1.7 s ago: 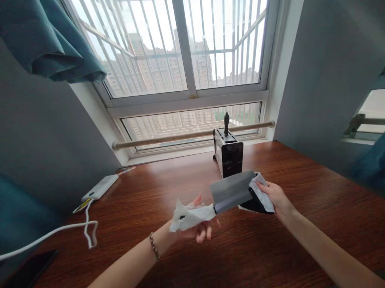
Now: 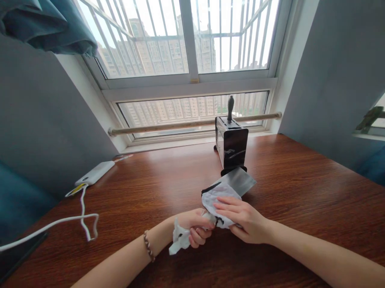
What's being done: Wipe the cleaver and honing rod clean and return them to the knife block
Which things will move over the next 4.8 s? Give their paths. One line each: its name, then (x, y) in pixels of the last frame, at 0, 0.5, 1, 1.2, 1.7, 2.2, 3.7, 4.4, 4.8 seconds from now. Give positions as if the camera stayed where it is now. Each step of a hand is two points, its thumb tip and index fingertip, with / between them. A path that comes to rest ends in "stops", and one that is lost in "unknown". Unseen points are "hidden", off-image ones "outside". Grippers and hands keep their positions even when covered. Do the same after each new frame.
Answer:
white and black cleaning cloth: (220, 202) (248, 176) (226, 201) (237, 188) (228, 194) (219, 204) (253, 178) (230, 220) (242, 197)
left hand: (216, 229)/(208, 227) (210, 232)/(208, 226) (212, 233)/(208, 227) (211, 236)/(207, 229) (212, 240)/(205, 231) (213, 243)/(206, 233) (213, 237)/(206, 229) (217, 241)/(207, 232) (214, 236)/(205, 227)
right hand: (231, 227)/(215, 215) (245, 186)/(240, 178) (234, 223)/(223, 216) (240, 200)/(231, 193) (235, 210)/(222, 200) (230, 224)/(214, 213) (251, 172)/(249, 173) (225, 216)/(222, 210) (236, 190)/(237, 187)

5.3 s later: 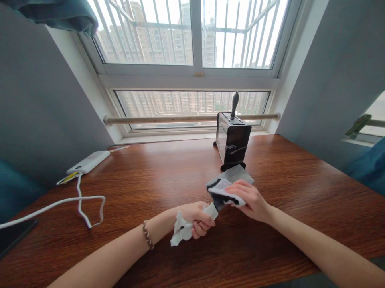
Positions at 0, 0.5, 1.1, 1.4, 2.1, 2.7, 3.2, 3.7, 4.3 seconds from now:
steel cleaver with tissue-wrapped handle: (221, 194) (227, 196) (227, 197) (228, 197) (224, 195) (219, 185) (223, 184) (222, 183) (231, 184)
white and black cleaning cloth: (224, 193) (216, 204) (215, 201) (216, 197) (252, 176) (247, 178) (227, 206) (240, 175) (229, 212)
left hand: (217, 228)/(205, 221) (219, 238)/(210, 226) (215, 240)/(207, 228) (216, 238)/(206, 227) (215, 233)/(205, 224) (220, 222)/(211, 214) (219, 231)/(216, 223) (224, 225)/(216, 214) (217, 234)/(221, 228)
right hand: (233, 203)/(226, 196) (220, 227)/(211, 208) (219, 212)/(209, 196) (221, 204)/(212, 190) (249, 164)/(249, 175) (251, 167)/(243, 166) (227, 202)/(225, 196) (241, 174)/(241, 171) (227, 212)/(226, 201)

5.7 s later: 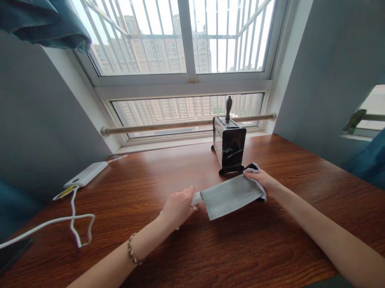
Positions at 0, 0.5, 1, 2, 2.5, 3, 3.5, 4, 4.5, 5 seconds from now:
white and black cleaning cloth: hidden (256, 177) (255, 177) (215, 215) (219, 215) (230, 185) (244, 179) (227, 202) (228, 215) (238, 200)
left hand: (197, 200)/(193, 198) (203, 210)/(190, 220) (203, 220)/(199, 225) (205, 225)/(199, 220) (203, 224)/(200, 220) (204, 218)/(199, 217) (204, 216)/(197, 217) (204, 214)/(201, 217) (204, 214)/(198, 219) (202, 211)/(201, 216)

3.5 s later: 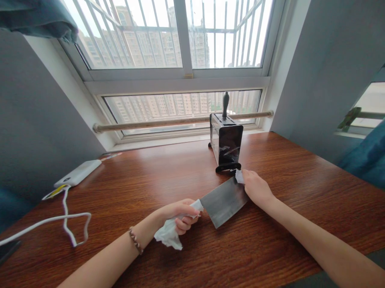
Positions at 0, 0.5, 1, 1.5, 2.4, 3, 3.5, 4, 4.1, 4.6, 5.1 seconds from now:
steel cleaver with tissue-wrapped handle: (217, 205) (216, 204) (215, 199) (214, 202) (215, 201) (214, 192) (214, 194) (215, 193) (215, 193) (215, 190) (213, 193)
white and black cleaning cloth: (240, 177) (223, 200) (224, 213) (234, 198) (252, 178) (253, 176) (245, 171) (219, 205) (219, 205) (224, 208) (226, 186)
left hand: (199, 214)/(193, 216) (199, 212)/(196, 215) (199, 212)/(193, 217) (198, 209)/(197, 214) (198, 208)/(197, 212) (197, 204)/(198, 208) (200, 206)/(197, 210) (199, 207)/(190, 213) (200, 206)/(189, 213) (200, 206)/(199, 208) (199, 206)/(192, 210)
right hand: (250, 179)/(242, 174) (231, 213)/(212, 200) (232, 224)/(223, 229) (234, 203)/(239, 203) (242, 168)/(241, 168) (248, 165)/(248, 163) (246, 177)/(240, 169) (226, 222)/(210, 212) (226, 222)/(212, 212) (228, 223)/(228, 221) (229, 190)/(224, 190)

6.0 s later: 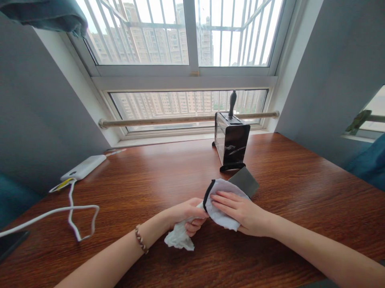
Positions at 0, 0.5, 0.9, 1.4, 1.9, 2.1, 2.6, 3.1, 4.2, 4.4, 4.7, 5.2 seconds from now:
steel cleaver with tissue-wrapped handle: (224, 199) (223, 202) (222, 203) (222, 203) (220, 194) (220, 194) (219, 191) (219, 192) (219, 188) stops
white and black cleaning cloth: (224, 204) (233, 180) (240, 174) (255, 183) (256, 183) (256, 183) (252, 186) (252, 186) (252, 184) (252, 184) (244, 195) (251, 187)
left hand: (209, 218)/(202, 216) (209, 216)/(203, 214) (209, 216)/(205, 213) (209, 217)/(205, 215) (206, 207)/(203, 207) (206, 208)/(204, 208) (205, 206)/(201, 206) (206, 207)/(203, 208) (204, 203)/(202, 205) stops
right hand: (230, 222)/(212, 204) (233, 194)/(225, 178) (239, 178)/(234, 167) (245, 169)/(246, 171) (246, 167)/(249, 170) (247, 167)/(249, 169) (245, 169)/(248, 173) (250, 172)/(250, 175) (252, 169)/(253, 171) (255, 170)/(255, 170) (246, 174)/(239, 176) (254, 170)/(249, 167)

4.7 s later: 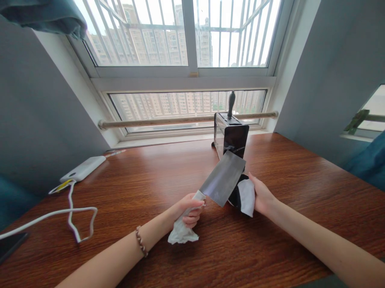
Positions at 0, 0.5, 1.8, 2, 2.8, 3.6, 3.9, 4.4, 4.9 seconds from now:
steel cleaver with tissue-wrapped handle: (217, 186) (218, 186) (221, 192) (220, 193) (221, 198) (220, 194) (220, 193) (219, 191) (218, 190)
white and black cleaning cloth: (244, 195) (250, 187) (221, 195) (220, 196) (239, 170) (253, 175) (254, 178) (255, 181) (247, 187)
left hand: (204, 203)/(201, 205) (205, 204)/(201, 205) (210, 213)/(206, 210) (210, 214)/(206, 212) (209, 215)/(205, 212) (209, 212)/(205, 209) (210, 212)/(205, 209) (209, 210)/(205, 207) (208, 208)/(205, 206)
right hand: (246, 174)/(238, 176) (253, 170)/(248, 168) (233, 208)/(218, 193) (233, 207)/(218, 191) (239, 183)/(233, 168) (250, 167)/(252, 174) (251, 166)/(252, 169) (254, 168)/(253, 168) (240, 179)/(241, 175)

